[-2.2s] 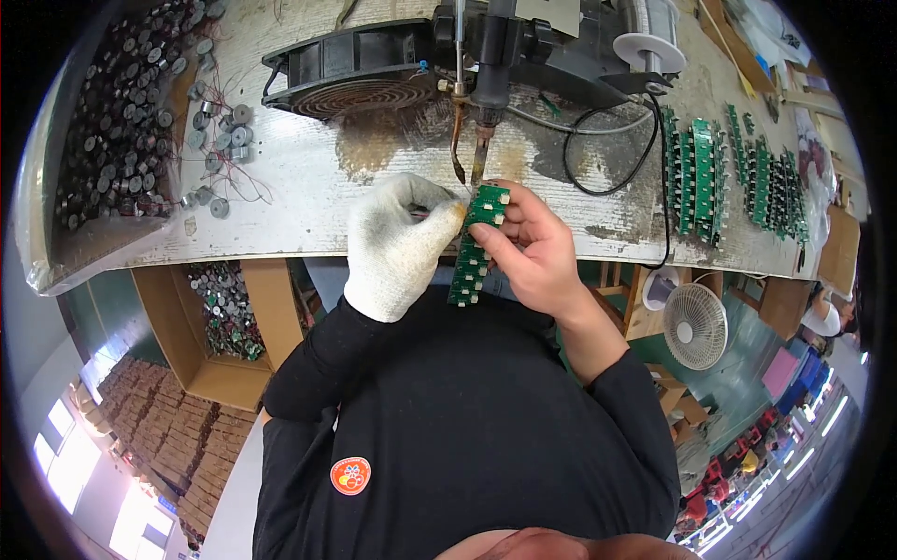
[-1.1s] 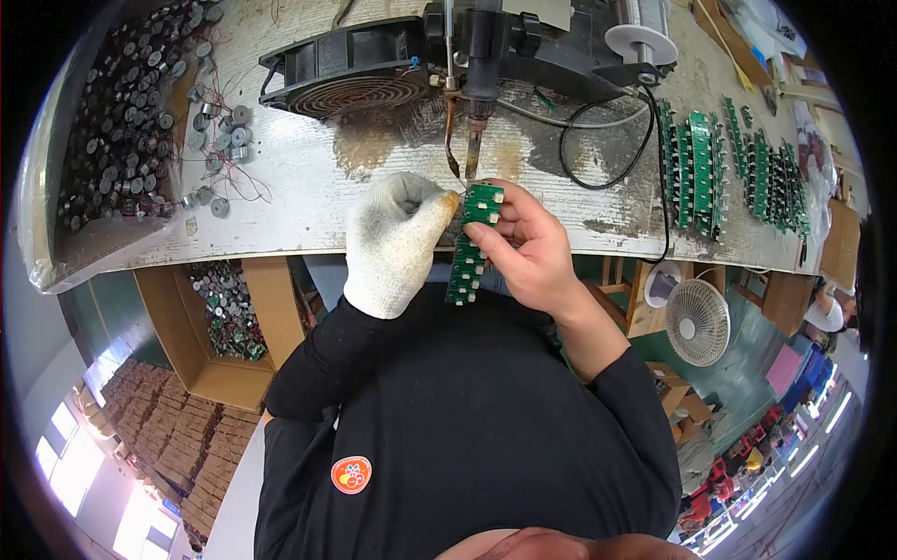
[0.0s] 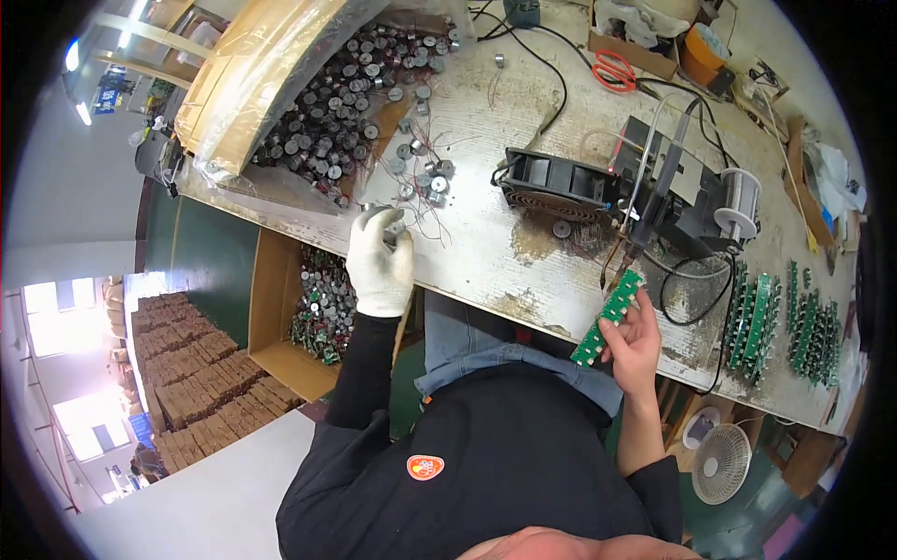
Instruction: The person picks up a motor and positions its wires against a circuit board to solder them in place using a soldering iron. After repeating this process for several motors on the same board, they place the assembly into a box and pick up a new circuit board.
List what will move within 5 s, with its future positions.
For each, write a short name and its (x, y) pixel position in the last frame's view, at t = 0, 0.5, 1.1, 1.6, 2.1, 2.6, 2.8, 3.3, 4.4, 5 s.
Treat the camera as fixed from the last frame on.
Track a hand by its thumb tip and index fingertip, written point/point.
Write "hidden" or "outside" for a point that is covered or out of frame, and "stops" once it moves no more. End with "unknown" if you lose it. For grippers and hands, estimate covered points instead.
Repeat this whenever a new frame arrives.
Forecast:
green circuit board strip: (608, 318) (608, 318) (605, 318) (599, 317) (597, 321) (592, 322) (592, 325) stops
small round motor with wires: (394, 228) (403, 235) (439, 261) (465, 264) (494, 268) (525, 273) (532, 279) hidden hidden hidden
left hand: (405, 234)/(401, 215) (412, 240)/(402, 234) (435, 241)/(426, 239) (520, 265)/(505, 244) (517, 275)/(537, 257) (558, 303)/(553, 289) (570, 309)/(569, 304) (580, 301)/(576, 304) stops
right hand: (606, 324)/(634, 286) (606, 323)/(633, 286) (604, 324)/(629, 286) (598, 327)/(624, 285) (595, 329)/(622, 285) (589, 332)/(616, 289) (588, 335)/(615, 290) (582, 344)/(614, 293) stops

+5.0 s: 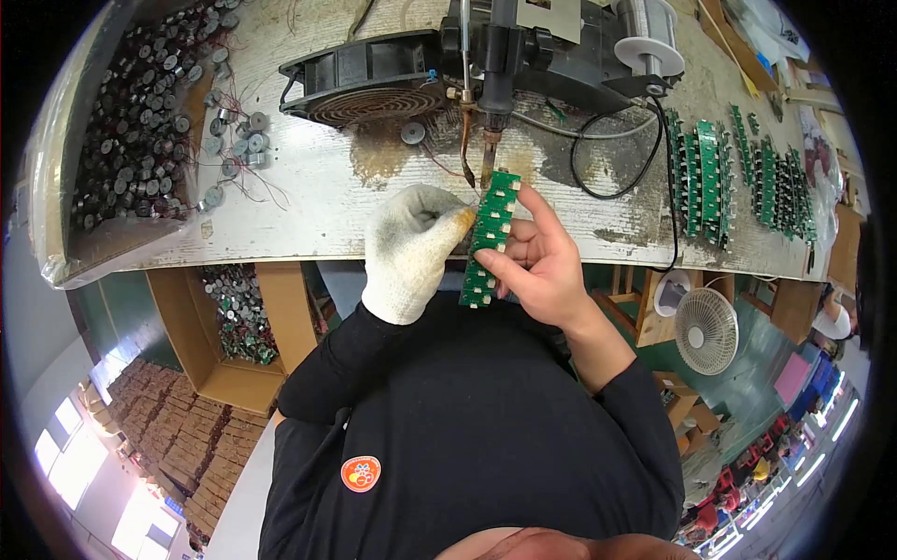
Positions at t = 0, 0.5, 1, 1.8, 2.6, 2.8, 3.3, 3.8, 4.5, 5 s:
green circuit board strip: (489, 238) (490, 238) (489, 238) (494, 211) (494, 207) (493, 210) (494, 215) stops
small round motor with wires: hidden hidden hidden hidden (347, 195) (375, 194) (386, 192) hidden hidden hidden
left hand: (465, 213)/(462, 213) (470, 213)/(467, 213) (465, 212)/(464, 212) (265, 192)/(269, 172) (410, 215)/(409, 206) (441, 217)/(438, 212) (460, 211)/(457, 216) (459, 210)/(457, 215) stops
right hand: (487, 259)/(512, 185) (488, 259)/(513, 182) (484, 259)/(510, 185) (493, 225)/(519, 161) (489, 240)/(525, 163) (487, 244)/(514, 177) (489, 252)/(513, 184) unknown

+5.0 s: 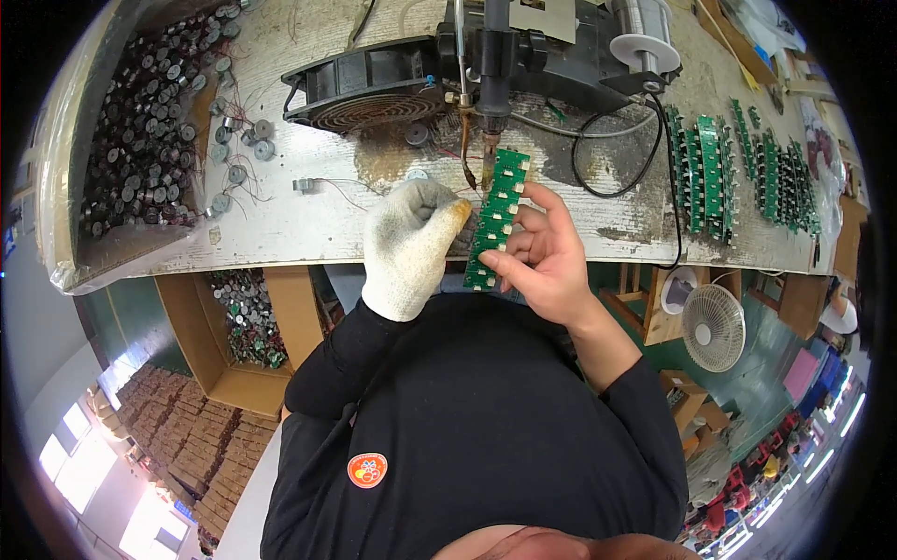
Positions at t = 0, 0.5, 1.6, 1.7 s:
left hand: (459, 207)/(458, 212) (444, 233)/(426, 199) (449, 232)/(446, 225) (451, 227)/(449, 221)

